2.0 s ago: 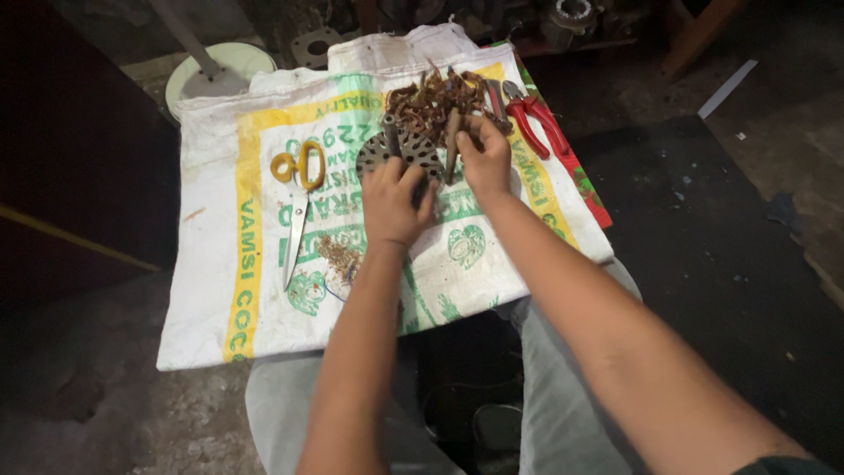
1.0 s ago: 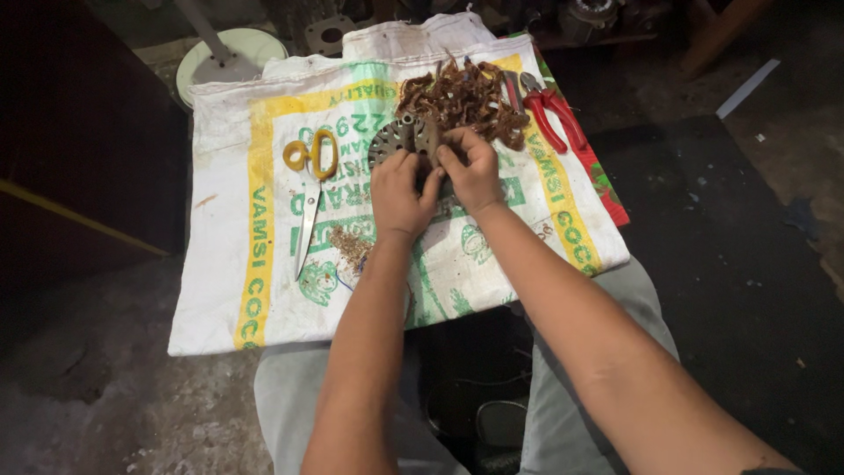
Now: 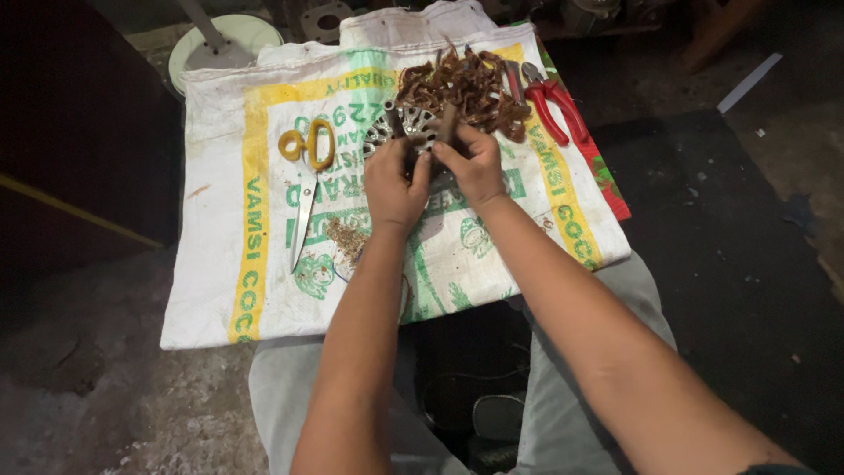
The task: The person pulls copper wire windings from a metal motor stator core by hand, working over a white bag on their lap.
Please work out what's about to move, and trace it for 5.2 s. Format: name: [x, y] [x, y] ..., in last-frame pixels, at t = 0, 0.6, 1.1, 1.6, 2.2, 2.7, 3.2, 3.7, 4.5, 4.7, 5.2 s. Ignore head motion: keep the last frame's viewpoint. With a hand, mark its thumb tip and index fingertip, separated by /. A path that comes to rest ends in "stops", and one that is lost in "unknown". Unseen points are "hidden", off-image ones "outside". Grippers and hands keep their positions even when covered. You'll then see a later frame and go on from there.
brown rolled sandpaper strip: [447, 128] [431, 133] [430, 133] [442, 132] [470, 118] [453, 132] [436, 145] stops
left hand: [426, 157]/[421, 143] [430, 162]/[420, 161] [428, 160]/[416, 158] [419, 149]/[417, 148] [387, 150]/[363, 139] [387, 150]/[363, 140] [382, 150]/[367, 134] [388, 143]/[377, 145] stops
right hand: [438, 149]/[435, 129] [435, 152]/[437, 145] [433, 151]/[434, 145] [439, 150]/[434, 140] [466, 124]/[467, 125] [422, 172]/[414, 164] [454, 146]/[442, 139] [464, 147]/[452, 145] [446, 165]/[434, 170] [447, 169]/[429, 171] [463, 155]/[445, 145]

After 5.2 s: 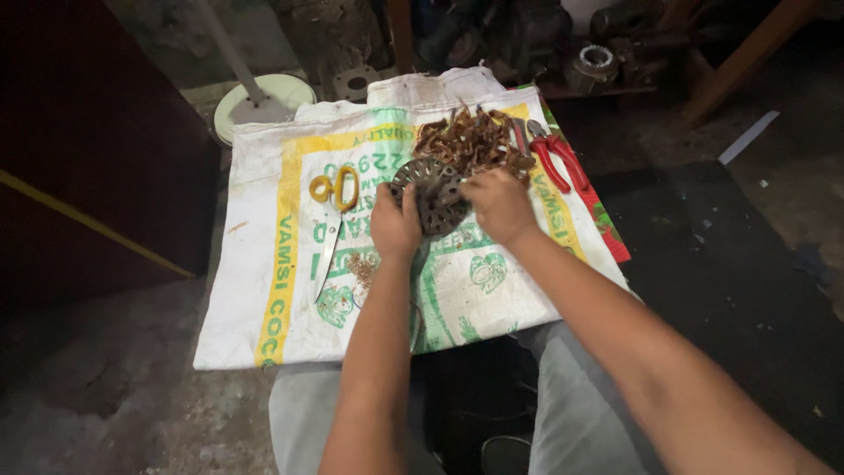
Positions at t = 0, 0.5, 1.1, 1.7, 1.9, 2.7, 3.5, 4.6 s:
right hand: [474, 200]/[458, 191] [458, 232]/[436, 228] [469, 209]/[451, 194] [479, 204]/[465, 189] [477, 214]/[459, 202] [449, 218]/[443, 214] [457, 214]/[443, 211] [451, 223]/[434, 208]

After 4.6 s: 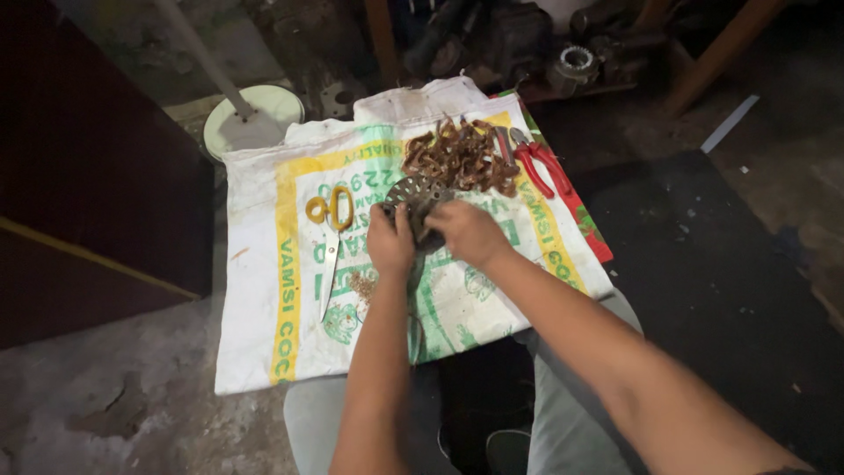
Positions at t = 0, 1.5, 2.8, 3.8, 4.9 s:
right hand: [442, 238]/[425, 225] [451, 224]/[433, 222] [455, 218]/[443, 216] [452, 217]/[437, 214] [445, 232]/[431, 231]

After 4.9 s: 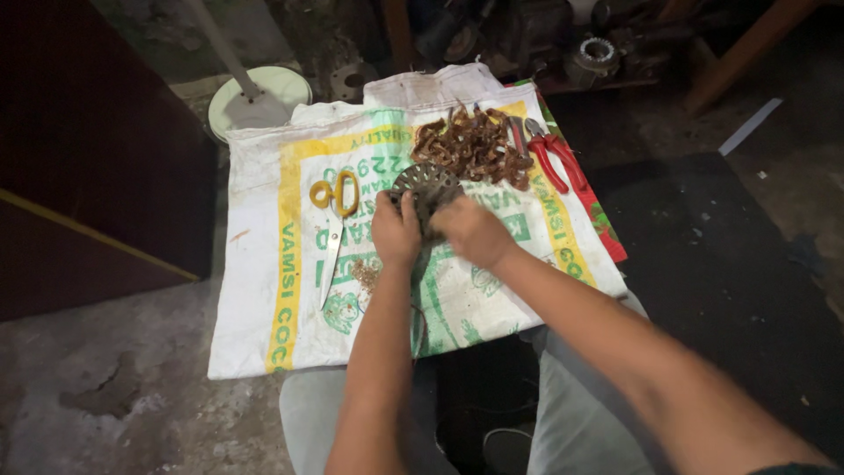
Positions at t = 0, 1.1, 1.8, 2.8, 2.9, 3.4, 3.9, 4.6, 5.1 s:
left hand: [408, 193]/[396, 197] [407, 189]/[388, 178] [410, 204]/[389, 188] [448, 183]/[439, 178] [447, 184]/[431, 185] [418, 169]/[422, 164] [410, 168]/[422, 157] [416, 179]/[395, 175] [407, 186]/[407, 168]
right hand: [454, 223]/[439, 221] [470, 188]/[470, 186] [467, 192]/[466, 189] [470, 184]/[472, 179] [473, 181]/[474, 177] [474, 179]/[474, 174] [462, 190]/[463, 184] [459, 200]/[456, 188] [459, 200]/[459, 190]

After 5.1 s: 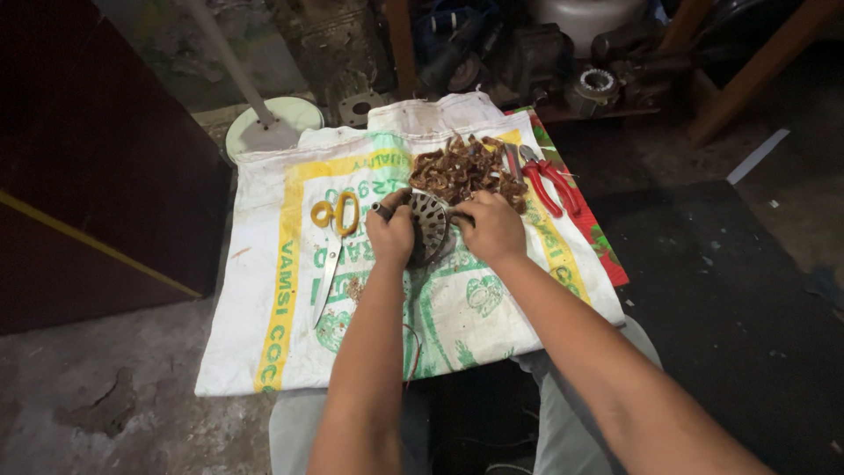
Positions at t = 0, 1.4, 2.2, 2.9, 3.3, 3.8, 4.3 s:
round slotted metal stator core with shaft: [422, 227] [396, 210] [380, 225] [392, 235] [368, 235] [360, 236] [379, 223]
brown rolled sandpaper strip: [456, 214] [481, 208] stops
left hand: [405, 207]/[406, 190] [364, 183]/[381, 175] [355, 188]/[353, 190] [425, 189]/[398, 192] [364, 165]/[351, 194] [365, 207]/[341, 199] [367, 190]/[361, 184]
right hand: [456, 222]/[457, 212] [478, 211]/[486, 201] stops

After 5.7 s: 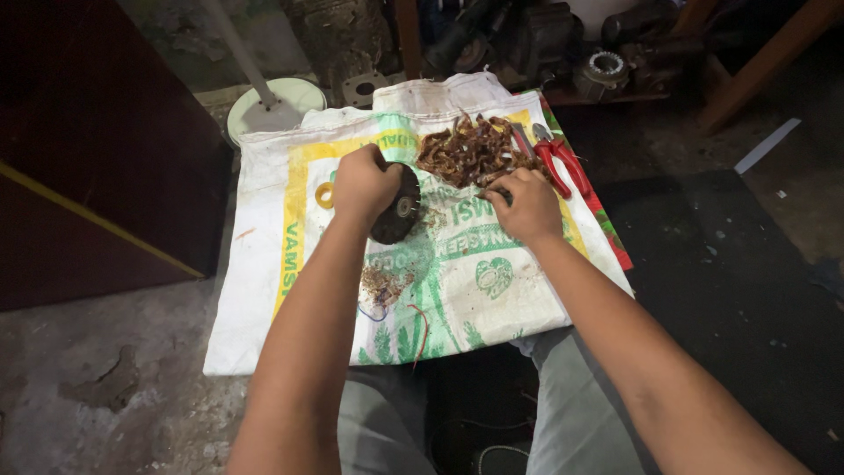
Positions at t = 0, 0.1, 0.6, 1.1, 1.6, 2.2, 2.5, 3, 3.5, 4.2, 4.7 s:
round slotted metal stator core with shaft: [396, 205] [400, 206] [408, 207] [405, 210] [435, 225] [446, 228] [445, 200] [383, 179] [368, 172] [403, 166] [439, 197]
left hand: [400, 168]/[383, 169] [406, 157]/[389, 174] [429, 174]/[408, 177] [418, 183]/[409, 176] [450, 183]/[439, 179] [463, 184]/[446, 195] [437, 150]/[424, 163] [341, 163]/[349, 176] [389, 185]/[360, 167] [402, 173]/[394, 166] [434, 211]/[440, 180]

